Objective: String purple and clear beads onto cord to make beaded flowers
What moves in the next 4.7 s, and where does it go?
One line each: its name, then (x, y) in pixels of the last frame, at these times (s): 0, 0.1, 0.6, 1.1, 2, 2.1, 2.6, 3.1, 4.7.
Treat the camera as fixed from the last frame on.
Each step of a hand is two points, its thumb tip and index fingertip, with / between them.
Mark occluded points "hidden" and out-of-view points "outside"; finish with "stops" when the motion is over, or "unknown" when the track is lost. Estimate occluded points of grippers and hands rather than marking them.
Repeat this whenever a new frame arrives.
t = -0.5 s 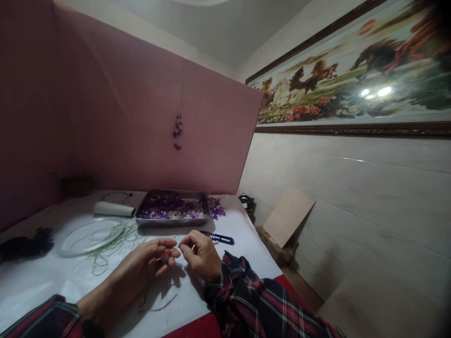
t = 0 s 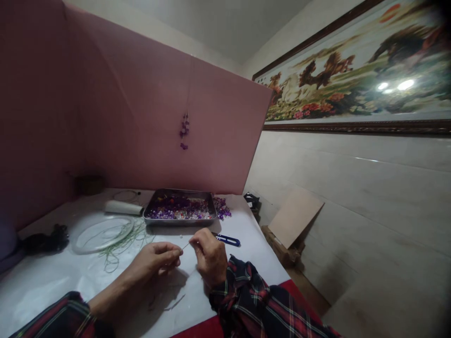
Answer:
left hand: (185, 249)/(180, 256) (181, 243)/(177, 248) (187, 248)/(183, 261) (186, 249)/(187, 257) (182, 245)/(180, 254) (183, 244)/(180, 252) (184, 246)/(180, 259) (184, 246)/(181, 253) (178, 241)/(173, 245)
right hand: (196, 240)/(189, 244) (201, 236)/(194, 233) (187, 248)/(187, 251) (188, 246)/(186, 249) (188, 251)/(188, 253) (188, 251)/(188, 253) (185, 249)/(186, 260) (188, 245)/(188, 255) (179, 260)/(177, 263)

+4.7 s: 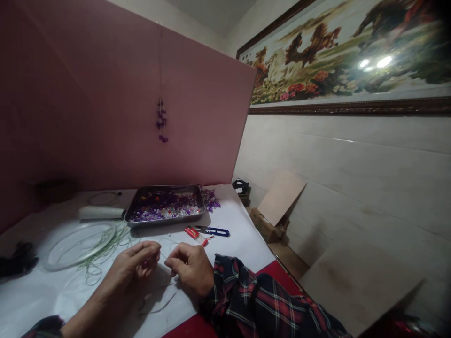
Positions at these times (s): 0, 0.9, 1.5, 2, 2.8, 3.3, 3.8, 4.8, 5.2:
thin green cord with beads: (161, 252) (156, 243) (160, 242) (162, 249) (153, 250) (160, 249) (155, 249) (155, 250) (155, 246)
left hand: (162, 246)/(158, 250) (160, 249)/(157, 255) (159, 246)/(159, 249) (163, 249)/(165, 247) (158, 244)/(151, 256) (163, 249)/(154, 262) (156, 242)/(153, 251) (158, 245)/(150, 259) (156, 241)/(151, 254)
right hand: (166, 263)/(164, 267) (158, 236)/(159, 242) (161, 243)/(166, 245) (166, 254)/(165, 253) (159, 251)/(159, 249) (167, 244)/(165, 248) (161, 258)/(159, 260) (158, 256)/(161, 261) (166, 246)/(163, 240)

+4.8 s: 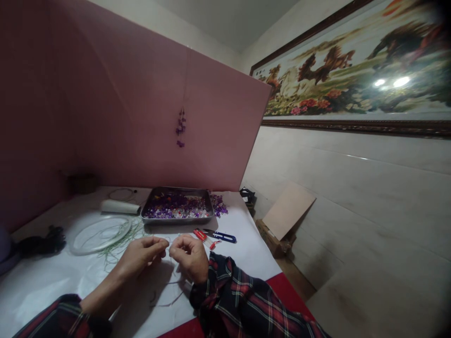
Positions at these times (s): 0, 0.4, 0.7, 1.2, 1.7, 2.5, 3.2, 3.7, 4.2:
left hand: (172, 241)/(164, 253) (170, 237)/(164, 249) (174, 240)/(167, 254) (178, 242)/(173, 254) (171, 236)/(169, 245) (165, 242)/(163, 242) (173, 240)/(168, 251) stops
right hand: (171, 251)/(173, 256) (178, 242)/(176, 237) (178, 241)/(179, 244) (176, 245)/(177, 251) (178, 244)/(176, 251) (171, 253)/(168, 253) (185, 230)/(175, 248) (171, 248)/(171, 248) (171, 251)/(176, 244)

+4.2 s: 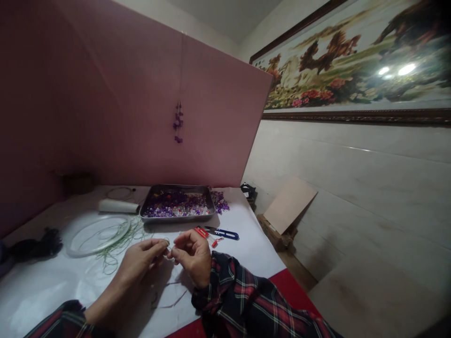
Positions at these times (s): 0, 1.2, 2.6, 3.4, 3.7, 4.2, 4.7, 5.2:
thin green cord with beads: (169, 250) (175, 246) (171, 245) (169, 243) (167, 247) (177, 244) (181, 251) (173, 245)
left hand: (171, 240)/(169, 250) (174, 256)/(175, 262) (176, 243)/(172, 248) (173, 240)/(171, 245) (170, 237)/(168, 244) (179, 243)/(175, 253) (185, 247)/(178, 259) (175, 242)/(176, 253)
right hand: (172, 251)/(177, 244) (178, 245)/(173, 249) (171, 245)/(171, 244) (162, 257)/(170, 255) (157, 265)/(169, 265) (176, 233)/(175, 240) (188, 229)/(185, 236) (174, 243)/(178, 246)

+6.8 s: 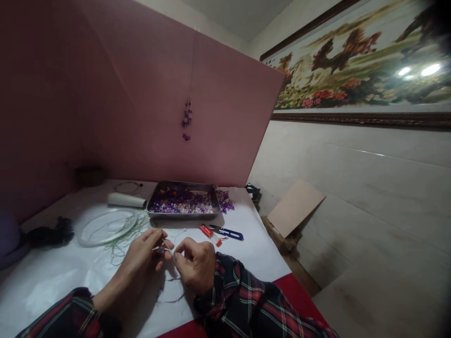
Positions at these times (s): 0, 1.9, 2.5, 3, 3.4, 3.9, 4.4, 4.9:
thin green cord with beads: (163, 248) (174, 243) (180, 242) (182, 245) (181, 242) (176, 241) (173, 241) (172, 239)
left hand: (170, 230)/(166, 235) (183, 244)/(179, 240) (182, 239)/(180, 237) (183, 242)/(183, 242) (185, 243)/(178, 251) (179, 238)/(175, 244) (177, 237)/(172, 243) (176, 234)/(170, 239)
right hand: (174, 252)/(175, 260) (183, 241)/(176, 228) (188, 237)/(188, 243) (188, 246)/(187, 249) (192, 241)/(191, 241) (186, 241)/(189, 243) (186, 246)/(183, 249) (180, 247)/(183, 252)

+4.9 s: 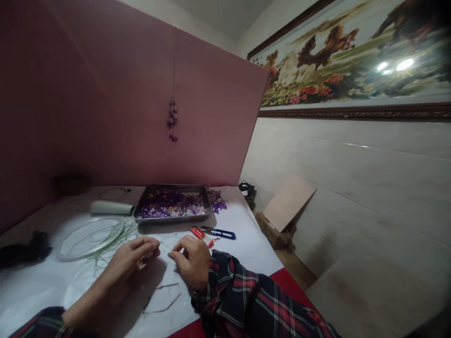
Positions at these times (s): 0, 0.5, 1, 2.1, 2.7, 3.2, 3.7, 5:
thin green cord with beads: (160, 246) (169, 249) (170, 250) (171, 249) (166, 248) (173, 252) (169, 248) (164, 249)
left hand: (163, 240)/(157, 246) (172, 250)/(167, 254) (173, 250)/(172, 249) (174, 247)/(171, 254) (171, 245)/(166, 251) (177, 250)/(167, 263) (167, 241)/(167, 244) (166, 244)/(163, 246)
right hand: (169, 253)/(172, 258) (176, 244)/(172, 248) (175, 250)/(171, 260) (175, 249)/(177, 254) (171, 252)/(174, 253) (181, 240)/(179, 243) (181, 238)/(178, 244) (167, 255)/(162, 258)

